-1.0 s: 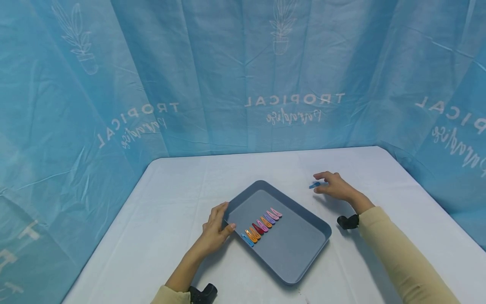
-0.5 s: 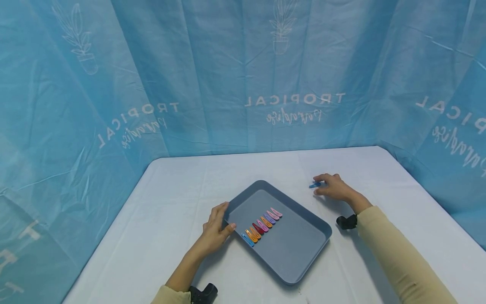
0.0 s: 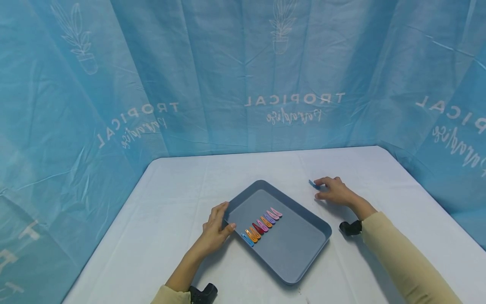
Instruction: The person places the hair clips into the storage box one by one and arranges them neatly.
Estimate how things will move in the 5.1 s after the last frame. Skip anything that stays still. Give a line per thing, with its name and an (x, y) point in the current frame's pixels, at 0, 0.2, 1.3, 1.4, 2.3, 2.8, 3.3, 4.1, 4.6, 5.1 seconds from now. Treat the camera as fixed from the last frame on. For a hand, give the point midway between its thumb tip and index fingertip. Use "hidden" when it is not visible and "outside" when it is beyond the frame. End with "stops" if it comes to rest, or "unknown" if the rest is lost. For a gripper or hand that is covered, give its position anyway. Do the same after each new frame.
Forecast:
blue hair clip: (313, 184) (313, 184) (313, 185) (314, 185) (314, 185) (311, 184) (302, 184) (285, 194) (281, 202) (280, 207)
right hand: (309, 189) (309, 190) (308, 183) (308, 183) (308, 184) (304, 183) (295, 183) (277, 194) (273, 201) (273, 206)

